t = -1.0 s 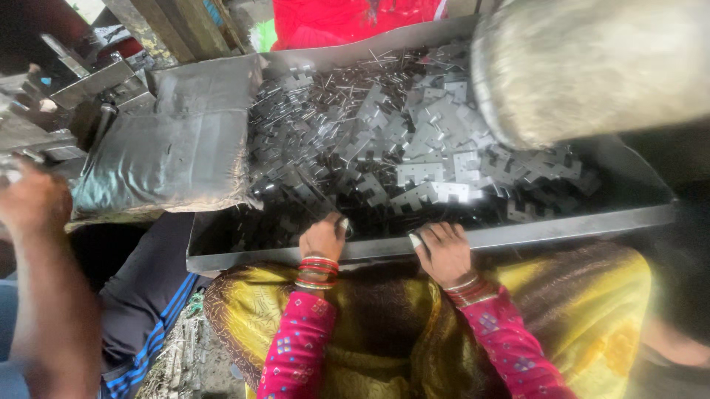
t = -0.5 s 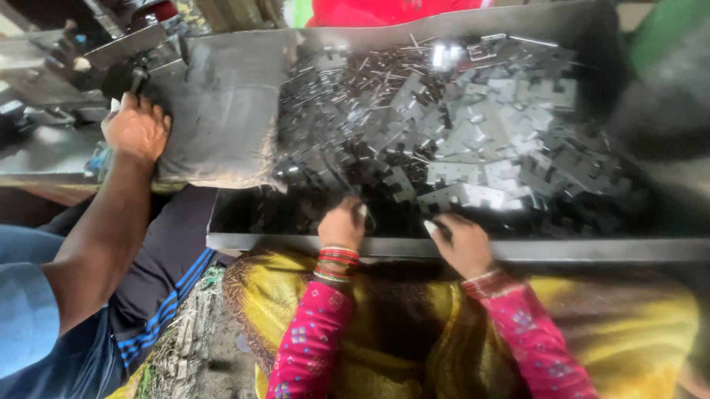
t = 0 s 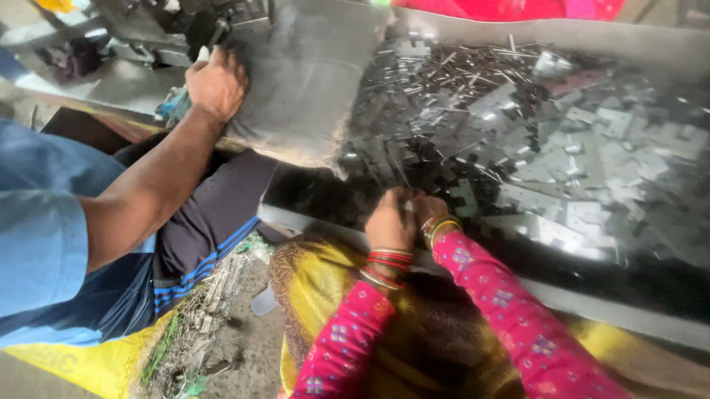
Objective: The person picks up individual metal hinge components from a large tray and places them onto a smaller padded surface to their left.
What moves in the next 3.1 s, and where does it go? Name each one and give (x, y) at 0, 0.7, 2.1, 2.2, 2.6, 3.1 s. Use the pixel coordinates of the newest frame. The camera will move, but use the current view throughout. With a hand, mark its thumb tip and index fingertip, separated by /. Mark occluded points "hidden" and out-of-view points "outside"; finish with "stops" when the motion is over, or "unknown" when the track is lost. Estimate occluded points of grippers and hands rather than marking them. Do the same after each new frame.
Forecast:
long metal tongs: (389, 168) (392, 171) (416, 173) (379, 170) (371, 186) (443, 210)
left hand: (410, 206)/(405, 194) (412, 203)/(396, 185) (438, 230)/(428, 231) (448, 239)/(437, 232) (452, 248)/(446, 231) (464, 271)/(455, 261)
right hand: (411, 208)/(412, 207) (419, 189)/(420, 174) (459, 191)/(457, 168) (401, 177)/(406, 171) (392, 195)/(384, 176) (495, 226)/(479, 194)

